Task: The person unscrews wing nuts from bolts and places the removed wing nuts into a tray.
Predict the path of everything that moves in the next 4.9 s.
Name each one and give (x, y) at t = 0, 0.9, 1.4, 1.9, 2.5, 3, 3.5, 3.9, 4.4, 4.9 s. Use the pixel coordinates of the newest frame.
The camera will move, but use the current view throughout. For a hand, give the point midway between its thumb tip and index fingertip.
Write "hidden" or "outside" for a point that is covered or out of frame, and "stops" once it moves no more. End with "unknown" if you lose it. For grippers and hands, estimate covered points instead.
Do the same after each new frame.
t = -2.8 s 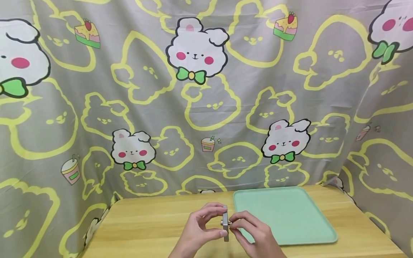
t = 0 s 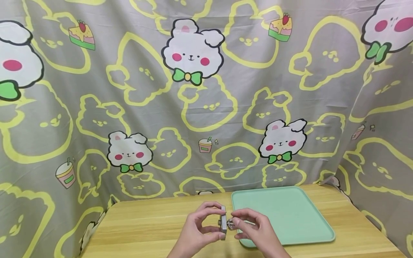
right hand: (233, 218) (231, 225) (228, 228) (228, 235) (232, 220) (231, 226) (227, 230) (229, 232) (232, 219) (231, 224)

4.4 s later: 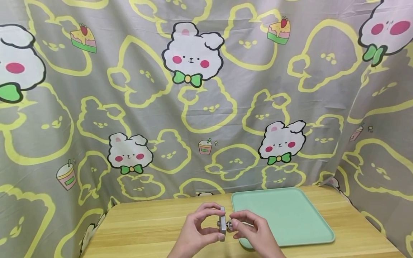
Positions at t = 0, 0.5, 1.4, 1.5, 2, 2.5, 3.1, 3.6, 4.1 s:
right hand: (232, 219) (231, 225) (229, 235) (228, 231) (231, 221) (230, 227) (228, 234) (229, 229) (232, 221)

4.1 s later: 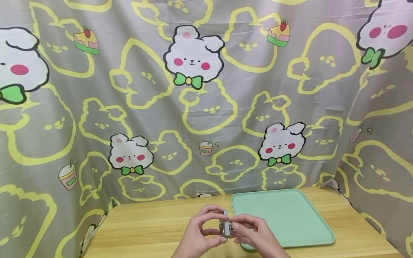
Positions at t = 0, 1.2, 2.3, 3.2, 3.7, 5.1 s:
gray metal block with bolts: (226, 226) (222, 225) (225, 226) (225, 226) (222, 225) (227, 201)
silver wing nut: (232, 228) (230, 227) (233, 227) (233, 227) (230, 225) (234, 202)
left hand: (229, 230) (225, 224) (227, 228) (228, 228) (224, 225) (230, 202)
right hand: (233, 222) (228, 232) (234, 224) (231, 229) (229, 234) (232, 201)

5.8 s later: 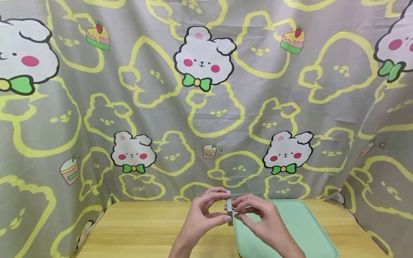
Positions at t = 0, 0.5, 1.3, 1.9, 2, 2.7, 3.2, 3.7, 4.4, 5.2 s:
right hand: (235, 216) (239, 213) (237, 212) (236, 220) (236, 221) (240, 206) (238, 213) (235, 219) (241, 205) (237, 214)

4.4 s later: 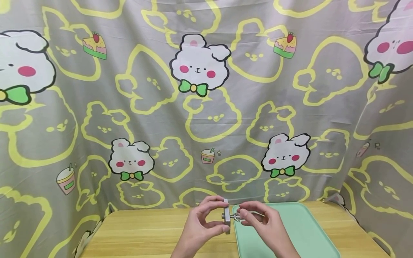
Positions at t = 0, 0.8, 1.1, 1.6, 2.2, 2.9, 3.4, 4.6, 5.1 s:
gray metal block with bolts: (226, 216) (229, 217) (228, 216) (227, 213) (229, 210) (228, 208) stops
right hand: (240, 209) (237, 218) (236, 223) (238, 219) (240, 211) (237, 212) (238, 211) (239, 212) (238, 216)

